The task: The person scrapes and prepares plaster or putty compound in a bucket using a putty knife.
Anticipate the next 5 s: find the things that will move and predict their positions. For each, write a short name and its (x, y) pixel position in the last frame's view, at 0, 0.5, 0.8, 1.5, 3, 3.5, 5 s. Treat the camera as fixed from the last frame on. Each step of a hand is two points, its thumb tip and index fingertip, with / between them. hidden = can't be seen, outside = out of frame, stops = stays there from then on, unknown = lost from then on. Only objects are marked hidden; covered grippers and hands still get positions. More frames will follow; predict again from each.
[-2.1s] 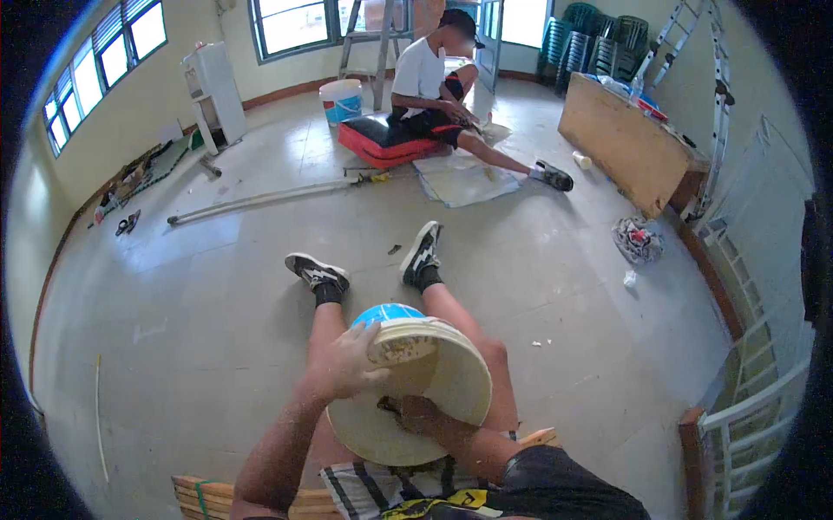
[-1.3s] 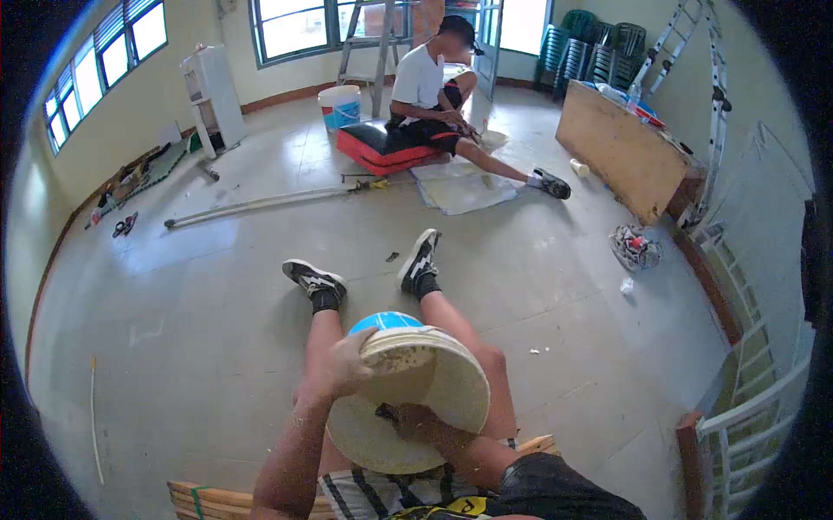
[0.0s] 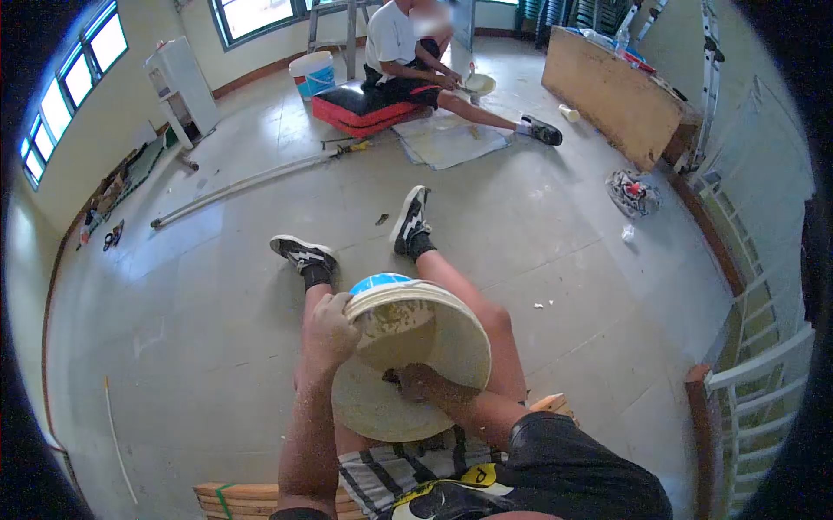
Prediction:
left hand: (359, 313)/(352, 297) (345, 324)/(343, 303) (335, 321)/(335, 302) (337, 314)/(335, 301) (369, 329)/(359, 305) (432, 299)/(387, 187) (365, 321)/(369, 288)

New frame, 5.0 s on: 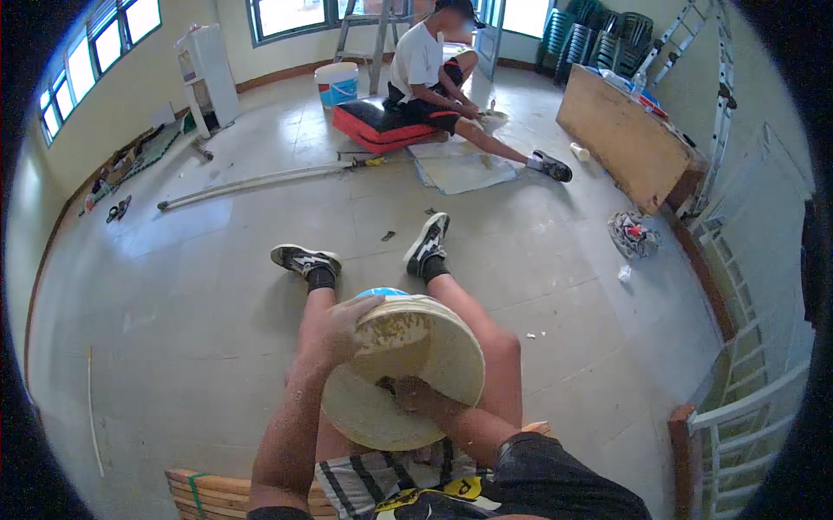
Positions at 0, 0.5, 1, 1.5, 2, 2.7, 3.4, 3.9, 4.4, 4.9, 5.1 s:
dark-handled putty knife: (392, 386) (393, 386) (393, 384) (393, 383) (391, 347) (388, 340) (403, 323) (413, 356) (413, 365) (404, 361) (399, 352)
left hand: (369, 329)/(377, 300) (374, 329)/(382, 297) (372, 324)/(374, 298) (388, 323)/(383, 303) (387, 332)/(381, 309) (394, 312)/(386, 295) (382, 322)/(376, 305) (379, 329)/(372, 308) (365, 317)/(352, 286) (366, 333)/(370, 306) (369, 330)/(372, 305)
right hand: (397, 398)/(396, 388) (392, 391)/(385, 383) (394, 395)/(385, 381) (388, 394)/(376, 380) (384, 360)/(381, 344) (382, 352)/(383, 338) (389, 335)/(392, 323) (395, 357)/(400, 346) (399, 363)/(404, 353) (393, 356)/(399, 348) (391, 352)/(398, 345)

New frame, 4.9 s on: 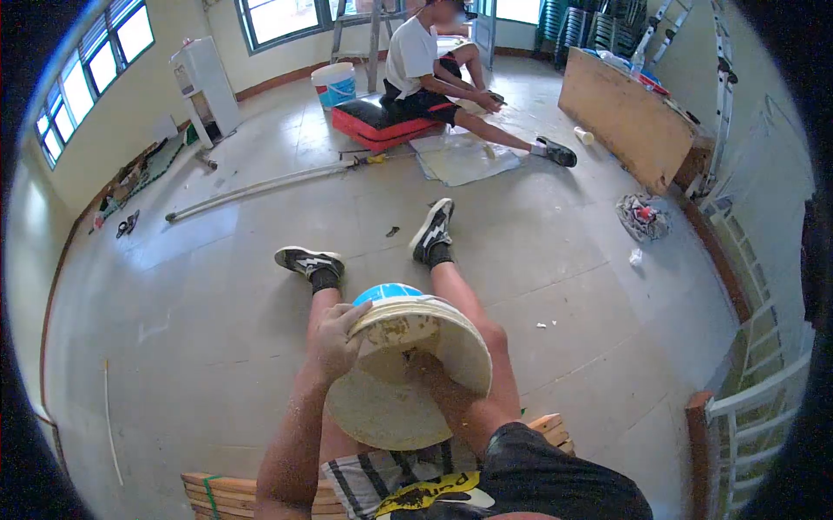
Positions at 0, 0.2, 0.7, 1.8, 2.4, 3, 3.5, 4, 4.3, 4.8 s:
white plastic bucket with blue label: (407, 368) (407, 367) (398, 367) (393, 362) (392, 366) (397, 368) (396, 367) (398, 363) (388, 359) (386, 366)
dark-handled putty knife: (410, 356) (404, 347) (402, 343) (384, 311) (381, 336) (418, 367) (429, 360) (433, 330) (421, 350) (402, 367)
left hand: (362, 327)/(365, 300) (364, 325)/(366, 299) (353, 318)/(356, 298) (362, 310)/(359, 291) (359, 312)/(358, 294) (365, 321)/(362, 300) (361, 322)/(356, 304) (335, 343)/(326, 328) (326, 358)/(315, 347) (324, 366)/(315, 354)
right hand: (398, 352)/(405, 344) (396, 347)/(404, 340) (394, 341)/(404, 334) (377, 322)/(376, 309) (381, 346)/(377, 340) (401, 369)/(408, 364) (401, 371)/(409, 365) (406, 343)/(414, 339) (397, 358)/(404, 354) (374, 375)/(389, 371)

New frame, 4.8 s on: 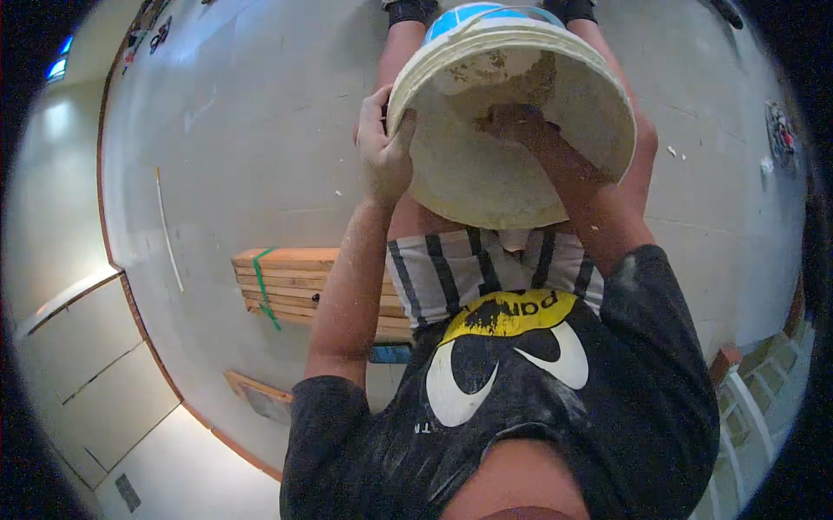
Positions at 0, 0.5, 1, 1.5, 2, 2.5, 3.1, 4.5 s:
white plastic bucket with blue label: (510, 120) (521, 128) (520, 136) (520, 136) (523, 137) (519, 138) (525, 132) (529, 132)
dark-handled putty knife: (513, 125) (504, 170) (494, 179) (473, 190) (495, 181) (463, 175) (479, 172) (449, 162)
left hand: (410, 104)/(397, 87) (450, 51)/(449, 28) (463, 59)/(459, 40) (460, 58)/(456, 40) (461, 58)/(457, 41) (453, 62)/(449, 47) (436, 60)/(439, 48) (444, 58)/(440, 50)
right hand: (475, 126)/(492, 126) (469, 174)/(494, 174) (471, 172)/(486, 178) (463, 180)/(472, 177) (475, 186)/(486, 183) (446, 167)/(457, 166) (443, 164)/(452, 165) (427, 147)/(438, 150)

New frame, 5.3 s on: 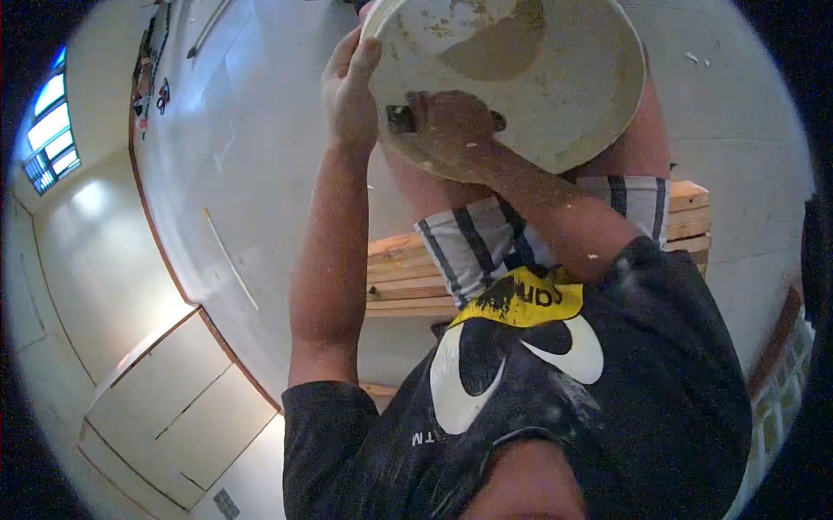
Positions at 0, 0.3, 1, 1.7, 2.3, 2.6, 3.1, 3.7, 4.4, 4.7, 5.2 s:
white plastic bucket with blue label: (506, 81) (506, 79) (501, 72) (500, 48) (495, 56) (497, 52) (492, 51) (501, 50) (499, 47) (507, 43) (498, 39)
dark-handled putty knife: (440, 120) (451, 111) (436, 118) (519, 99) (574, 48) (567, 53) (513, 78) (517, 81) (499, 82) (471, 76) (531, 49)
left hand: (365, 41)/(374, 28) (364, 43)/(376, 30) (336, 39)/(378, 25) outside (371, 55)/(353, 39) (396, 45)/(366, 26) (405, 34)/(387, 18) (402, 37)/(384, 16) (399, 42)/(384, 22) (400, 25)/(386, 11) (376, 40)/(375, 33)
right hand: (393, 126)/(421, 113) (390, 117)/(420, 107) (403, 111)/(418, 103) (493, 110)/(496, 101) (545, 66)/(554, 60) (534, 71)/(541, 66) (495, 87)/(502, 83) (485, 91)/(491, 85) (476, 84)/(486, 83) (435, 76)/(450, 75) (497, 68)/(505, 63)

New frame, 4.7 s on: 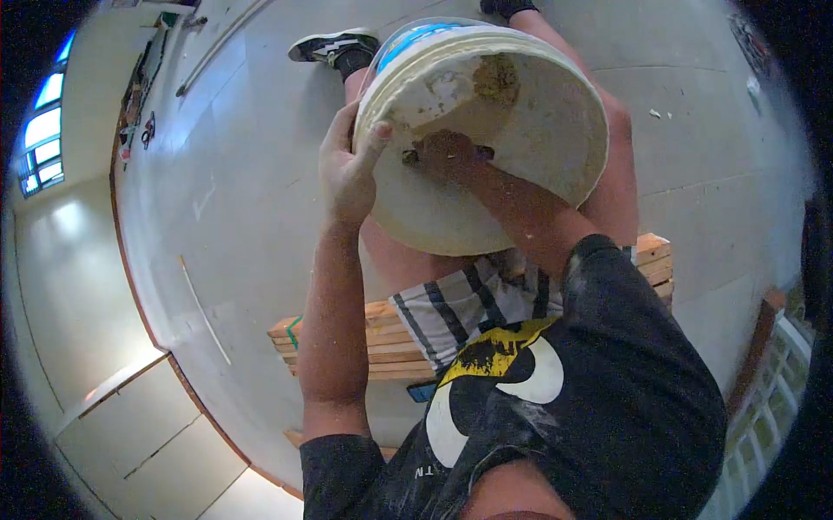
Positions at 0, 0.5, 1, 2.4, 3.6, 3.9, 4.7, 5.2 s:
white plastic bucket with blue label: (482, 139) (473, 131) (459, 149) (468, 146) (451, 199) (454, 199) stops
dark-handled putty knife: (445, 155) (501, 121) (469, 160) (528, 99) (500, 219) (501, 217) (500, 217) (494, 227)
left hand: (388, 122)/(375, 100) (365, 130)/(363, 119) (351, 203)/(357, 180) (371, 101)/(367, 88) (363, 167)/(359, 131) (366, 171)/(358, 137) (370, 164)/(360, 138) (373, 158)/(357, 136)
right hand: (412, 156)/(425, 153) (468, 141)/(476, 135) (463, 177)/(468, 169) (503, 125)/(509, 117) (480, 234)/(482, 225) (475, 241)/(478, 231) (462, 232)/(466, 222) (453, 231)/(468, 226)

